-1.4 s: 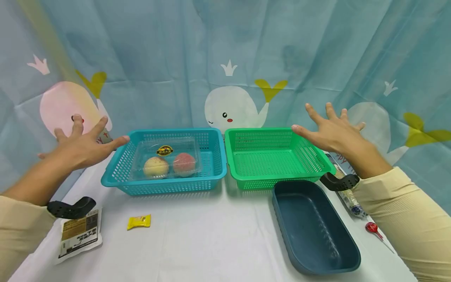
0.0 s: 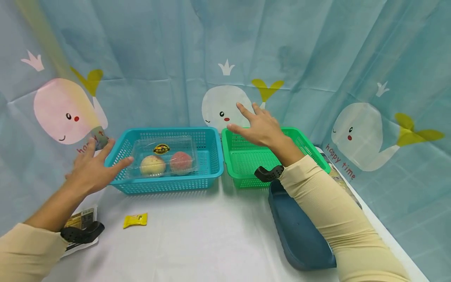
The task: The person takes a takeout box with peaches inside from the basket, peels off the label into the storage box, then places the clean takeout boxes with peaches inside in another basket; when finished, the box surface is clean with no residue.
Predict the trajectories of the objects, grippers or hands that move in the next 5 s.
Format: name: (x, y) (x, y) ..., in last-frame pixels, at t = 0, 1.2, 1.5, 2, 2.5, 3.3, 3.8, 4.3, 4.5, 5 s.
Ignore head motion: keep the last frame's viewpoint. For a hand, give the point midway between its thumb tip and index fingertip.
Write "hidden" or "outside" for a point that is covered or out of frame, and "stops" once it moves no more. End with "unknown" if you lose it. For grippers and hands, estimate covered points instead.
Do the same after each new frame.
clear plastic takeout box with two peaches: (164, 157) (164, 157) (164, 157) (164, 157) (164, 157) (166, 153) (169, 144) (176, 142) (182, 145) (200, 167)
round black and gold label sticker: (161, 148) (161, 148) (161, 148) (161, 148) (161, 148) (164, 144) (168, 134) (178, 128) (184, 131) (202, 154)
left hand: (112, 149) (117, 168) stops
right hand: (229, 113) (192, 131) (186, 135) (178, 145) (176, 152) (179, 148) (187, 141) (202, 137) (211, 140) (235, 167)

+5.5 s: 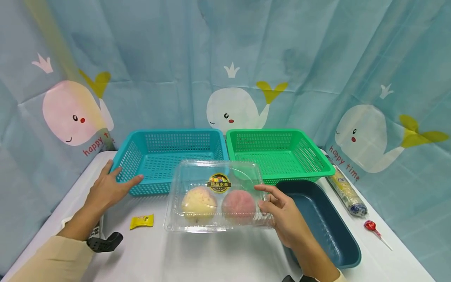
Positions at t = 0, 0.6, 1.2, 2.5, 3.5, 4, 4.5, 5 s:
clear plastic takeout box with two peaches: (217, 197) (221, 221) stops
round black and gold label sticker: (219, 183) (219, 209) stops
right hand: (252, 196) (250, 220) (251, 222) (251, 219) (249, 226) (257, 209) (228, 190) (216, 204)

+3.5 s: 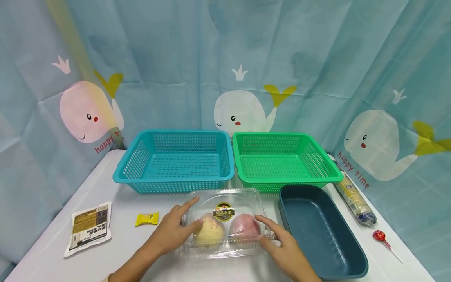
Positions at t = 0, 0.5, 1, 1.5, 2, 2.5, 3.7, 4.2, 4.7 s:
round black and gold label sticker: (223, 212) (223, 212) (223, 212) (223, 212) (223, 213) (228, 204) (294, 205) (303, 214) (303, 222)
right hand: (251, 229) (259, 212) (231, 192) (219, 205) (221, 209) (227, 200) (292, 199) (301, 211) (300, 219)

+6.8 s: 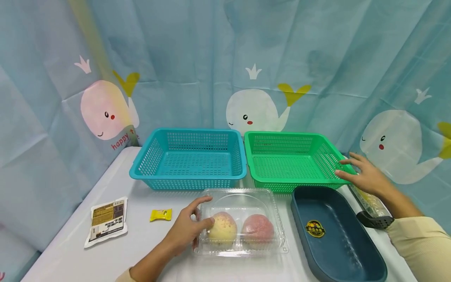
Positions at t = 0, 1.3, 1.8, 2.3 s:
clear plastic takeout box with two peaches: (240, 222) (256, 172) (282, 152) (290, 155)
left hand: (208, 211) (212, 162) (249, 138) (266, 139)

